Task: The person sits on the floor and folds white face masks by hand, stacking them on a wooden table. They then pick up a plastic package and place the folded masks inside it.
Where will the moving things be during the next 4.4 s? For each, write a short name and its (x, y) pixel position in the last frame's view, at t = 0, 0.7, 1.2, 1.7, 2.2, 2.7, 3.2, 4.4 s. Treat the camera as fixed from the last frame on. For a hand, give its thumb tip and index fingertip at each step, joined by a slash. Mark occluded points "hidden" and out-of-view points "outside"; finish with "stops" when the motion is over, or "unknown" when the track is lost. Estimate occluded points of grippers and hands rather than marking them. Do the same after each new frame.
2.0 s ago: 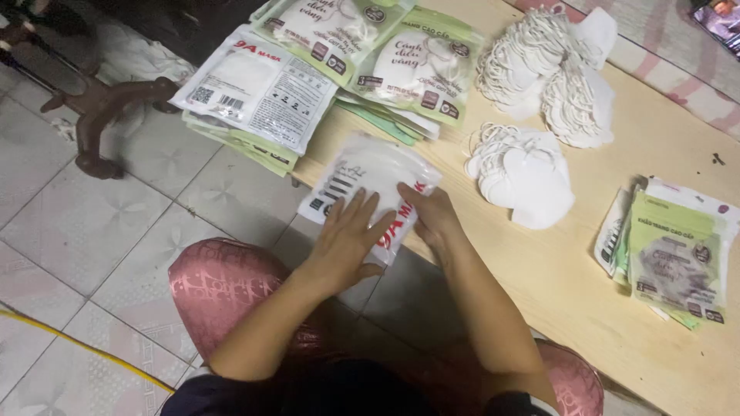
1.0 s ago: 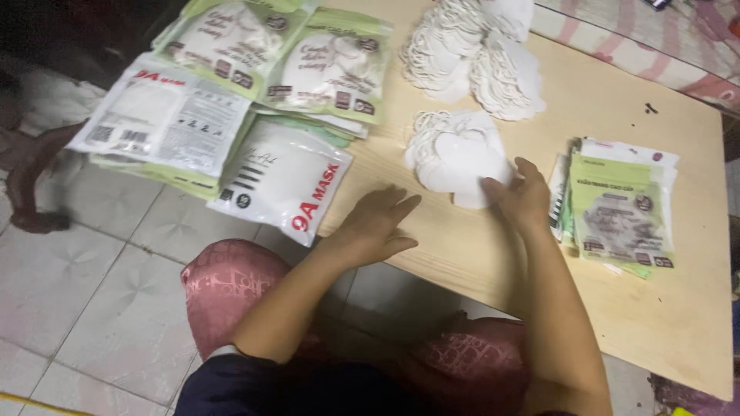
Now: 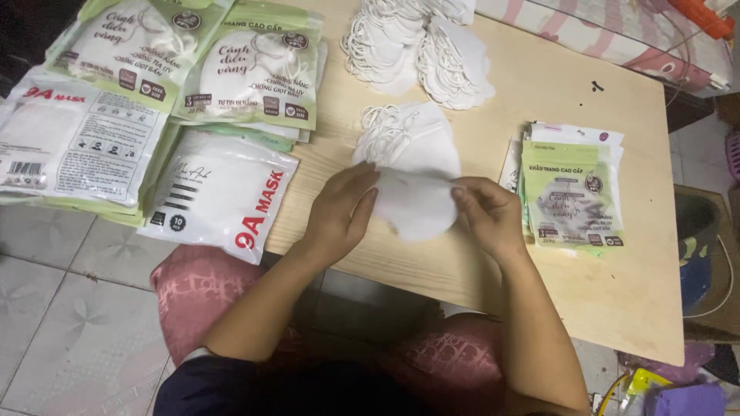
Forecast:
stack of white masks: (415, 205) (386, 247) (372, 239) (372, 244) (377, 240) (382, 237) (377, 237) (374, 229)
white face mask: hidden (422, 160) (463, 178) (396, 232) (386, 234) (387, 234) (381, 234) hidden
white face mask: hidden hidden hidden (418, 155) (418, 155) (418, 155) (463, 171) (375, 226)
left hand: (373, 191)/(379, 172) (389, 215)/(397, 207) (368, 194)/(376, 192) (362, 187)/(377, 187) (367, 192)/(381, 191) (369, 193)/(381, 189) (366, 192)/(377, 190) (350, 182)/(364, 181)
right hand: (455, 192)/(453, 185) (442, 179)/(473, 153) (505, 166)/(507, 160) (411, 203)/(412, 201) (398, 203)/(400, 200) (432, 184)/(468, 154) (510, 161)/(516, 156) (390, 200)/(389, 182)

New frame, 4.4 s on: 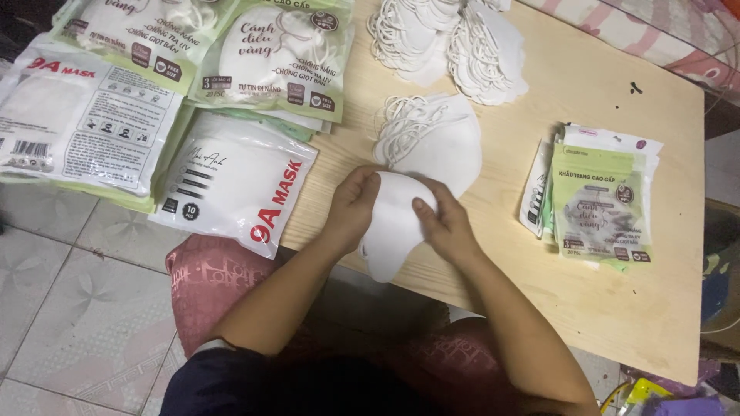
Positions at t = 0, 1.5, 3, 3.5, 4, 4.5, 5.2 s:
white face mask: (443, 150) (421, 224) hidden hidden hidden hidden hidden
white face mask: hidden (443, 144) (407, 222) (408, 224) (407, 225) hidden hidden
white face mask: hidden hidden (442, 147) (442, 147) (477, 141) (421, 227) (409, 224)
left hand: (373, 174)/(387, 173) (387, 179)/(398, 178) (390, 184)/(398, 177) (388, 186)/(395, 179) (391, 188)/(398, 179) (384, 178)/(394, 173) (387, 183)/(396, 175)
right hand: (415, 196)/(414, 177) (447, 203)/(450, 184) (432, 189)/(430, 184) (451, 177)/(498, 146) (497, 157)/(506, 149) (433, 208)/(434, 202) (458, 170)/(463, 163)

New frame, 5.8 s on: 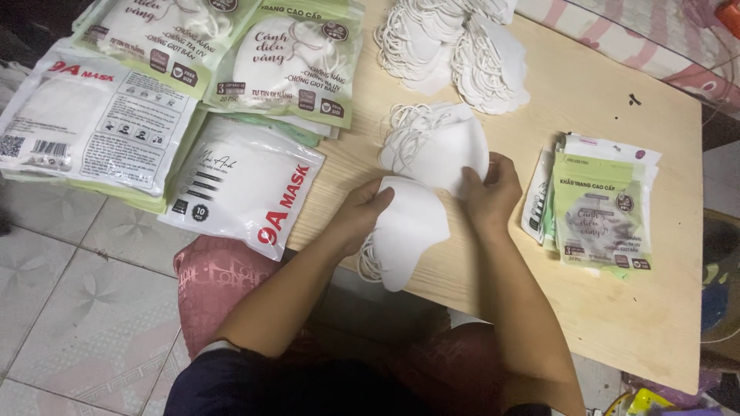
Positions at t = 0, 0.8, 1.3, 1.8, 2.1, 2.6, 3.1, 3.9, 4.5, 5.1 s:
pile of white masks: (432, 146) (432, 146) (432, 146) (432, 146) (432, 146) (432, 146) (432, 146) (432, 146) (429, 139) (497, 202)
white face mask: (447, 151) (496, 176) (422, 231) (413, 228) (411, 228) (412, 229) (408, 226) hidden hidden hidden
white face mask: hidden hidden (444, 150) (444, 150) (444, 150) (448, 152) (477, 193) (408, 229) (402, 232) (408, 237)
left hand: (392, 188)/(400, 182) (391, 188)/(399, 182) (391, 180)/(403, 179) (396, 189)/(401, 180) (397, 192)/(402, 180) (393, 192)/(402, 172) (401, 187)/(404, 188) (392, 186)/(403, 193) (396, 189)/(404, 194) (400, 193)/(405, 201)
right hand: (466, 171)/(486, 158) (545, 165)/(558, 160) (443, 201)/(447, 188) (449, 181)/(452, 175) (457, 180)/(489, 157) (461, 179)/(490, 154) (492, 183)/(504, 162) (463, 165)/(492, 153) (387, 137)/(403, 117) (509, 163)/(506, 157)

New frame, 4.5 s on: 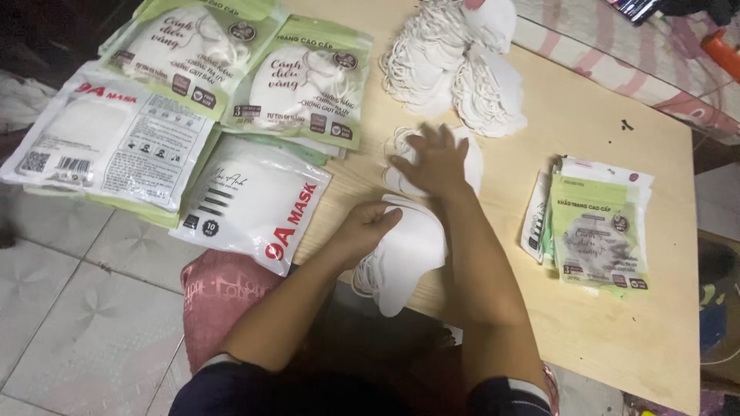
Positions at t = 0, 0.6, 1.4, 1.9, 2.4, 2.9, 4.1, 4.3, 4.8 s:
pile of white masks: (437, 165) (506, 231) stops
stack of white masks: (400, 252) (405, 257) (407, 244) (411, 242) (402, 210) (401, 253) (401, 251) (397, 255) (409, 249)
white face mask: hidden (484, 228) (484, 229) (499, 218) (433, 269) (426, 250) (406, 246) hidden hidden
white face mask: hidden hidden hidden hidden hidden hidden (462, 258) (431, 256) (419, 247)
left hand: (402, 210)/(409, 214) (405, 214)/(410, 221) (403, 202)/(408, 200) (405, 198)/(419, 193) (418, 220)/(435, 232) (405, 207)/(423, 212) (399, 202)/(415, 208) stops
right hand: (393, 159)/(408, 140) (511, 186)/(508, 180) (501, 212)/(508, 201) (530, 199)/(536, 191) (437, 241)/(443, 231) (485, 207)/(488, 201) (465, 231)/(471, 221) (431, 225)/(438, 218) (469, 203)/(470, 194)

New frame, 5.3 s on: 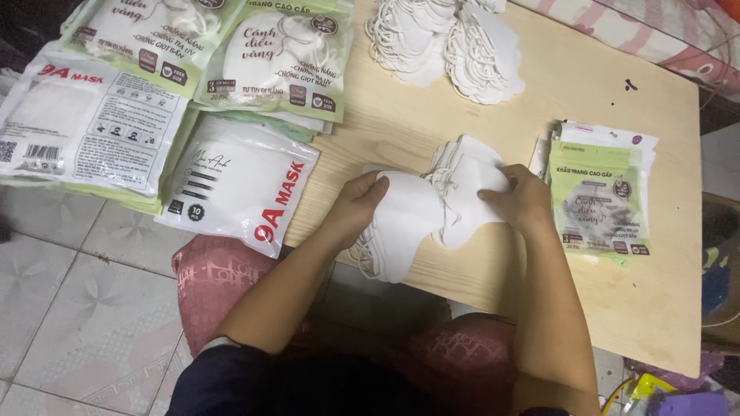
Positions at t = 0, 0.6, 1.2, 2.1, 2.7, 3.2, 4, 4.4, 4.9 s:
white face mask: (474, 196) (432, 219) (405, 220) (404, 221) hidden hidden hidden hidden hidden
white face mask: hidden hidden (466, 189) (471, 176) (409, 220) (403, 220) (403, 219) (402, 218) hidden
white face mask: hidden hidden hidden hidden hidden hidden (470, 188) (490, 168) (416, 214)
left hand: (386, 177)/(400, 178) (377, 176)/(391, 178) (382, 175)/(397, 177) (383, 177)/(397, 180) (377, 172)/(395, 181) (381, 173)/(394, 172) (384, 187)/(393, 164) (385, 188)/(398, 181) (386, 163)/(402, 182)
right hand: (482, 195)/(500, 173) (447, 188)/(448, 182) (474, 165)/(481, 158) (508, 158)/(511, 155) (429, 188)/(426, 185) (466, 168)/(465, 165) (483, 176)/(496, 170) (521, 161)/(517, 161) (440, 188)/(440, 183)

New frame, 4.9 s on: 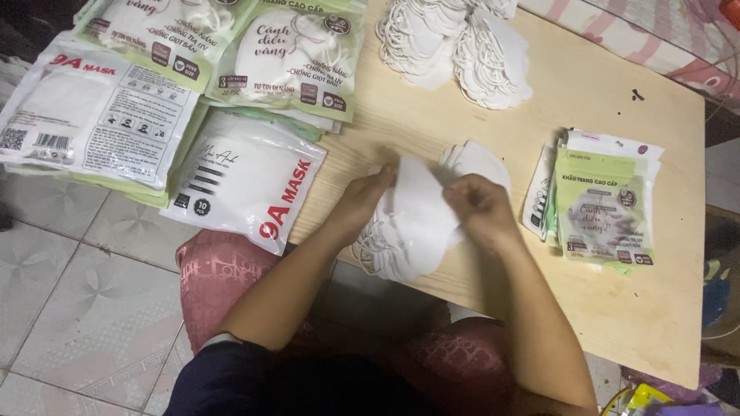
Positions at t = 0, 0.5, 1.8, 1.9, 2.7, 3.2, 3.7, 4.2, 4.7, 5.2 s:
white face mask: (421, 216) (409, 217) (403, 218) hidden hidden hidden hidden hidden hidden hidden
white face mask: hidden (474, 193) (464, 207) (434, 213) (408, 224) stops
white face mask: hidden hidden hidden hidden (471, 186) (471, 186) (467, 193) (465, 193) (464, 191) (502, 193)
left hand: (393, 165)/(408, 184) (391, 175)/(403, 183) (385, 180)/(402, 182) (385, 174)/(403, 183) (382, 170)/(400, 186) (390, 178)/(401, 180) stops
right hand: (446, 191)/(445, 187) (484, 182)/(497, 170) (491, 200)/(486, 191) (454, 208)/(453, 198) (427, 220)/(425, 214) (479, 182)/(498, 167) (476, 188)/(489, 173) (481, 190)/(480, 180) (486, 188)/(491, 173) (530, 190)/(535, 165)

